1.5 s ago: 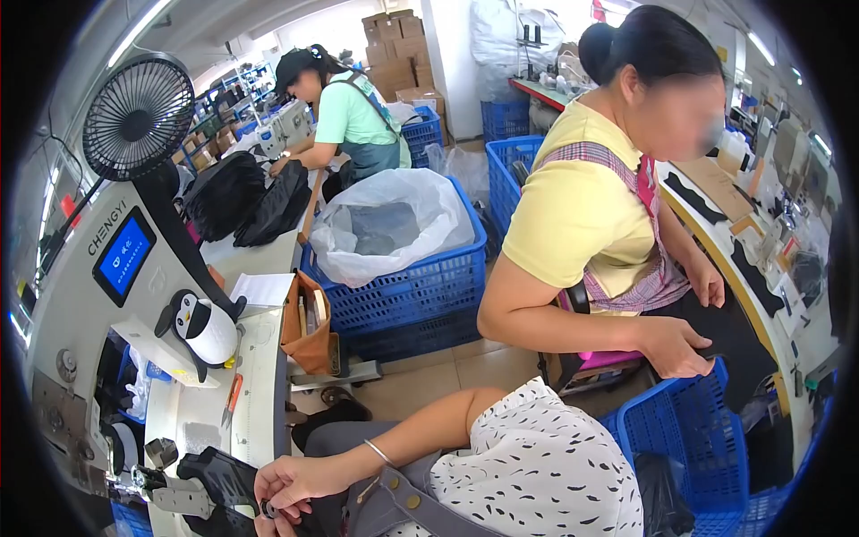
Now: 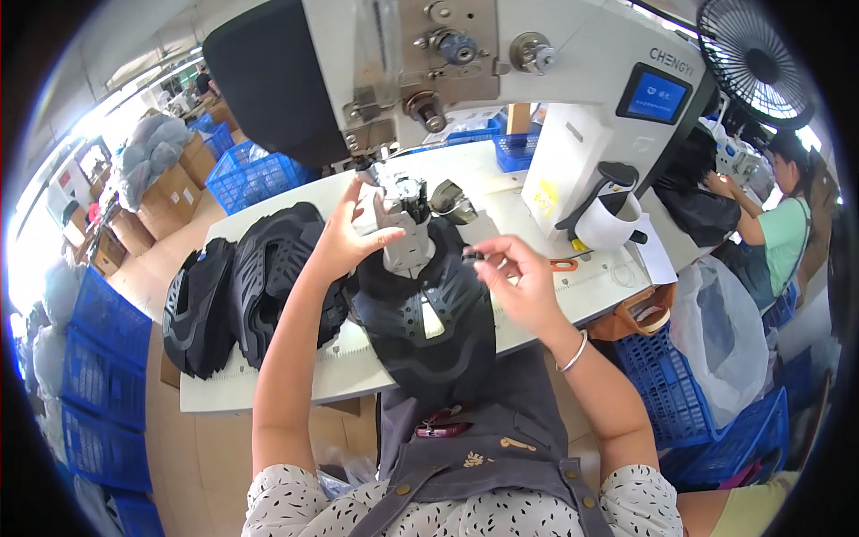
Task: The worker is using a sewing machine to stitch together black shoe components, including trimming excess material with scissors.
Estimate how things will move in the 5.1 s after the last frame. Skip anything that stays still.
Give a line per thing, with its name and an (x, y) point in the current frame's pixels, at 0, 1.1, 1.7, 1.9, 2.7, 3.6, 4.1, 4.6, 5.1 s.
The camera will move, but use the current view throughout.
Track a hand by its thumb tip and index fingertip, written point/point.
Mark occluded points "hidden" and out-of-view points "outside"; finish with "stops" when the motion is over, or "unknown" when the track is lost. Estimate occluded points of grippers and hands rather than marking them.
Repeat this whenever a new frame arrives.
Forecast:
small metal bobbin: (471, 254) (497, 316) (447, 182) (456, 173) (411, 198) (407, 186) stops
left hand: (400, 231)/(363, 173) (371, 206)/(382, 197) (355, 222)/(364, 216) (373, 214)/(380, 213) (364, 231)/(375, 231) (384, 250)/(394, 253) (373, 253)/(371, 257) (384, 245)/(388, 244) (381, 235)/(385, 241)
right hand: (479, 267)/(479, 252) (503, 322)/(502, 309) (452, 194)/(453, 180) (461, 183)/(460, 170) (429, 195)/(425, 193) (560, 285)/(555, 261) (727, 150)/(725, 145) (716, 134)/(715, 123) (732, 122)/(733, 110)

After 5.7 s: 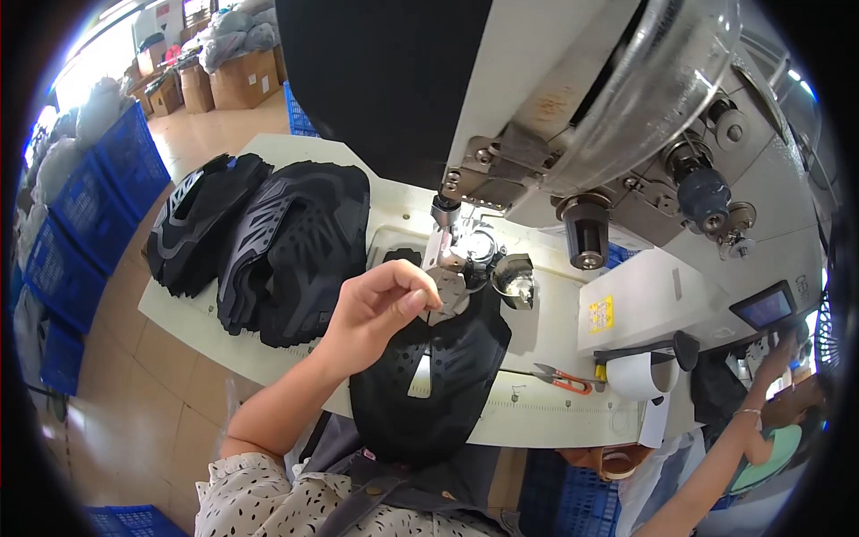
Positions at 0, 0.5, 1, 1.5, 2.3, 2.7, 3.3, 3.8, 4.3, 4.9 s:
hinged metal bobbin cover: (514, 279) (514, 279) (514, 279) (522, 276) (484, 243) stops
left hand: (426, 298)/(429, 301) (435, 359)/(437, 361) (430, 333)/(437, 329) (405, 358)/(410, 358) (409, 365)/(410, 365) (421, 370)/(427, 366) (379, 418)/(378, 414) (254, 242)/(241, 223) (266, 235)/(232, 187) (275, 250)/(277, 224)
right hand: (788, 333)/(790, 321) (790, 329)/(799, 319) (737, 380)/(749, 370) (513, 310)/(516, 278) (739, 382)/(749, 369) (794, 331)/(804, 315) (704, 401)/(711, 391) (549, 410)/(544, 402) (525, 410)/(520, 403) (516, 411)/(511, 404)

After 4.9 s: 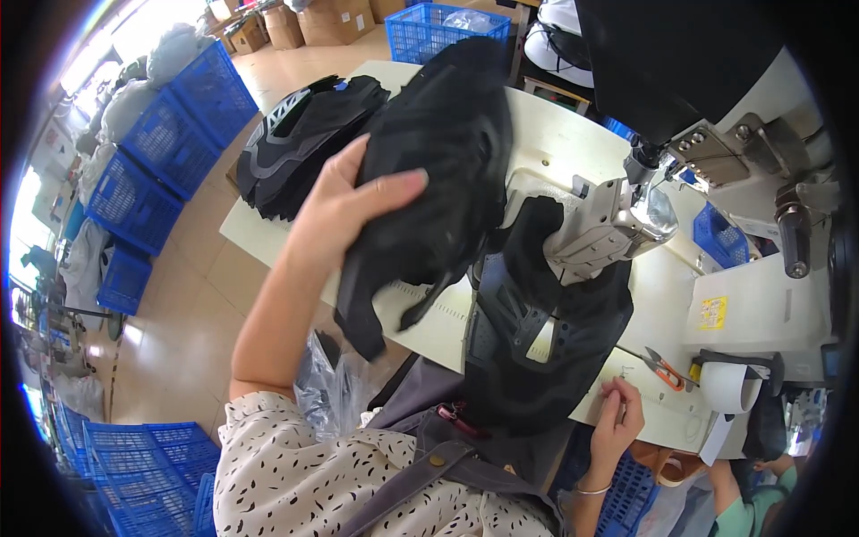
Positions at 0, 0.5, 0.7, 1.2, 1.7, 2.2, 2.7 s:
black shoe upper: (432, 181) (469, 214) (471, 209) (453, 190) (440, 177) (437, 181) (458, 198)
left hand: (420, 173)/(417, 144) (418, 247)/(414, 171) (414, 251)/(413, 172) unknown
right hand: (616, 391)/(613, 383) (590, 371)/(589, 356) (586, 369)/(583, 355) (539, 347)/(542, 299) (511, 231)/(536, 188) (502, 196)/(512, 187) (547, 200)/(544, 183)

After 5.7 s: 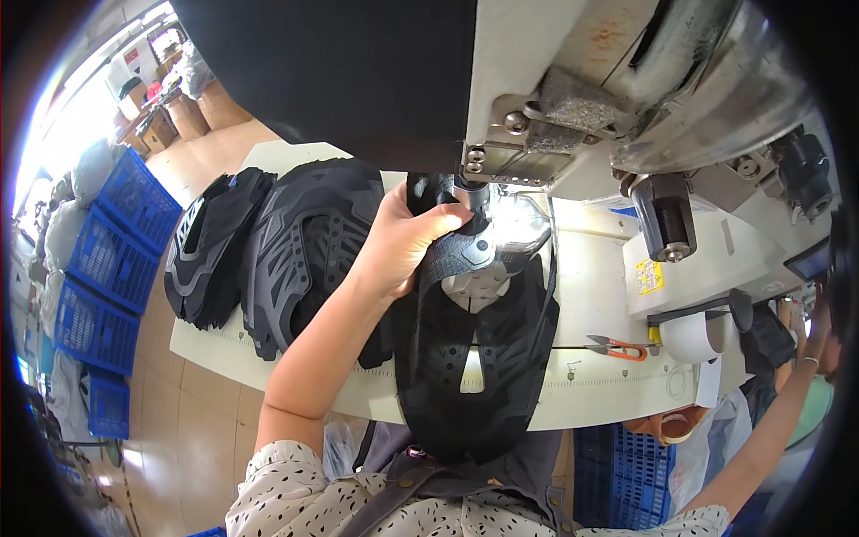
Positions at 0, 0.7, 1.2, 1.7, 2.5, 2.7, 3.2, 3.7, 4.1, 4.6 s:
orange-handled thread snips: (619, 349) (619, 349) (619, 349) (619, 349) (620, 361) (541, 319) (523, 322) (515, 321) stops
left hand: (465, 216)/(464, 206) (460, 217)/(462, 204) (433, 202)/(425, 173) (392, 229)/(381, 199) (456, 217)/(465, 211) (462, 221)/(471, 211) (460, 221)/(468, 213) (457, 220)/(467, 210) stops
right hand: (834, 254)/(823, 277) (833, 283)/(830, 272) (832, 294)/(831, 281) (605, 372)/(607, 346) (569, 353)/(603, 263) (516, 304)/(536, 252) (540, 295)/(482, 258) (529, 304)/(488, 258) (529, 304)/(485, 255) unknown

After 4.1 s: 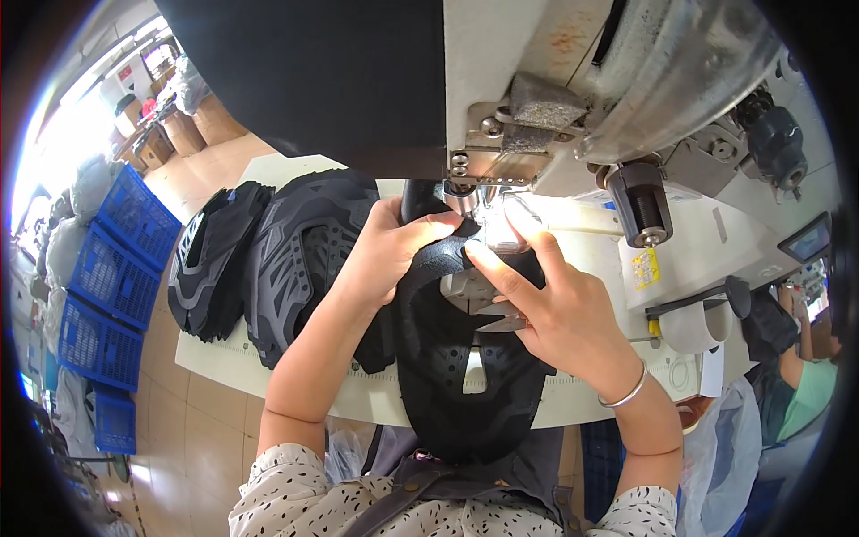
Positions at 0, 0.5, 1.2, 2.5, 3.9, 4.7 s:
orange-handled thread snips: (510, 317) (508, 317) (505, 317) (501, 314) (544, 333) (493, 390)
black shoe upper: (447, 244) (445, 244) (444, 241) (438, 237) (347, 216) (388, 327)
left hand: (451, 219)/(459, 211) (450, 219)/(459, 211) (458, 208)/(460, 206) (450, 201)/(457, 190) (356, 192)/(364, 178) (407, 406)/(410, 394)

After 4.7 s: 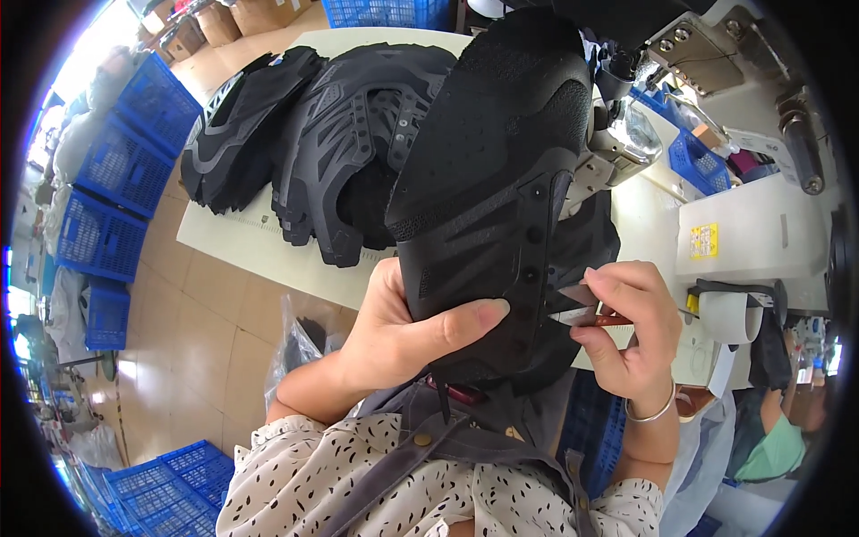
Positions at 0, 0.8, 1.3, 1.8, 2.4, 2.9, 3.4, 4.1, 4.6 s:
orange-handled thread snips: (591, 309) (566, 306) (596, 298) (578, 323) (563, 326) (605, 312) (598, 343) (542, 321) (549, 306)
black shoe upper: (494, 201) (500, 202) (506, 207) (500, 190) (530, 180) (549, 209) (546, 187) (591, 195) (593, 207)
left hand: (496, 308)/(502, 293) (506, 311)/(516, 295) (501, 317)/(502, 313) (468, 283)/(470, 284) (428, 274)/(490, 300) (503, 312)/(530, 321) (469, 286)/(513, 291) (497, 303)/(547, 304) (520, 326)/(544, 332)
right hand: (564, 330)/(593, 275) (557, 327)/(570, 276) (572, 314)/(597, 272) (561, 362)/(564, 286) (517, 349)/(553, 275) (529, 321)/(551, 301) (545, 354)/(575, 287) (532, 331)/(562, 299) (541, 320)/(569, 299)

